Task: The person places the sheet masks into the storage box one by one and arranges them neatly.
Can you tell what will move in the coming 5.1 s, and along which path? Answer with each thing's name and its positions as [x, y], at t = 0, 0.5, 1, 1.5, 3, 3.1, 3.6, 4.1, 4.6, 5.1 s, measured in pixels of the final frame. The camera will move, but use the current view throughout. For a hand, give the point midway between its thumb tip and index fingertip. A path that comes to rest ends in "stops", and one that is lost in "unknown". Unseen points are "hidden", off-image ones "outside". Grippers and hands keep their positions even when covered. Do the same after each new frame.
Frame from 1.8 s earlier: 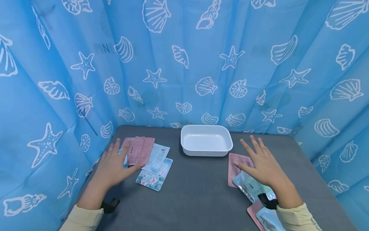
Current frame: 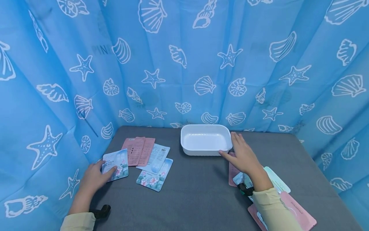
blue floral sheet mask packet: [116, 164] [116, 165] [117, 164] [118, 164] [129, 155] [134, 153] [152, 149] [168, 146] [175, 148] [177, 147]
left hand: [113, 164] [114, 163] [116, 163] [117, 165] [126, 151] [131, 148] [150, 144] [166, 140] [173, 141] [175, 141]
right hand: [229, 142] [225, 139] [223, 139] [220, 137] stops

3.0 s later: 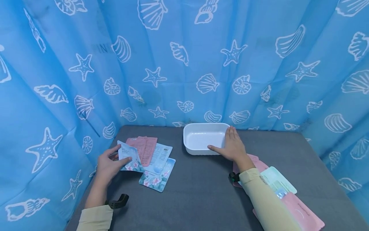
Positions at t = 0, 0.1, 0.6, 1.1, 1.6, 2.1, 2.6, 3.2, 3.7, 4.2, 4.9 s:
blue floral sheet mask packet: [130, 157] [135, 155] [154, 151] [171, 148] [177, 150] [179, 149] [180, 146] [178, 142] [179, 141] [184, 141] [191, 139]
left hand: [128, 151] [132, 149] [152, 145] [169, 141] [175, 141] [178, 141] [176, 140] [173, 139] [178, 139] [184, 140] [190, 143]

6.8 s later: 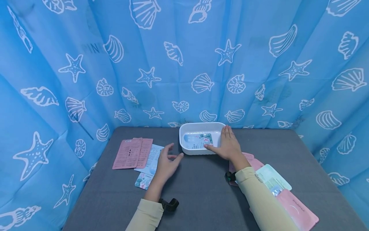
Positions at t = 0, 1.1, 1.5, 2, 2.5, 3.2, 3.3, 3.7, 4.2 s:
left hand: [181, 148] [140, 145] [131, 144] [129, 145] [129, 147] [128, 147] [128, 147] [126, 149] [125, 152]

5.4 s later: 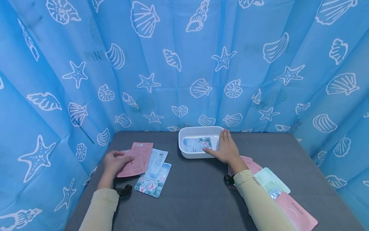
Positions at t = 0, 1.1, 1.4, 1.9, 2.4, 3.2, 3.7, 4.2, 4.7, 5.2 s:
pink sheet mask packet: [131, 162] [152, 154] [157, 151] [164, 149] [169, 148] [172, 145] [176, 144] [178, 142] [182, 142] [193, 141]
left hand: [130, 156] [149, 145] [153, 143] [161, 142] [165, 142] [167, 141] [172, 141] [175, 141] [179, 143] [183, 146]

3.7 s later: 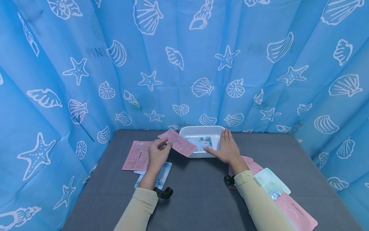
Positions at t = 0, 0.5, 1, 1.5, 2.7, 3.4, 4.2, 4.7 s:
pink sheet mask packet: [177, 143] [179, 141] [183, 141] [194, 140] [204, 143] stops
left hand: [173, 140] [176, 140] [180, 142] [184, 145] [166, 149] [136, 146] [138, 146] [140, 148]

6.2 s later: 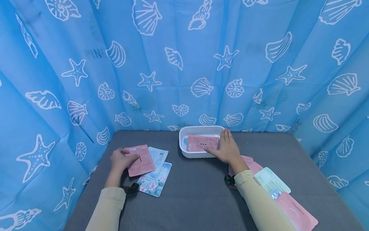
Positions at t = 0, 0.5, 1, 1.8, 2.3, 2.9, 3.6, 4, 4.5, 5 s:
pink sheet mask packet: [140, 160] [145, 158] [149, 156] [157, 146] [164, 144] [172, 144] [184, 143] stops
left hand: [136, 155] [139, 152] [143, 148] [149, 141] [157, 139] [167, 142] [180, 146] [183, 147] [186, 150] [182, 146]

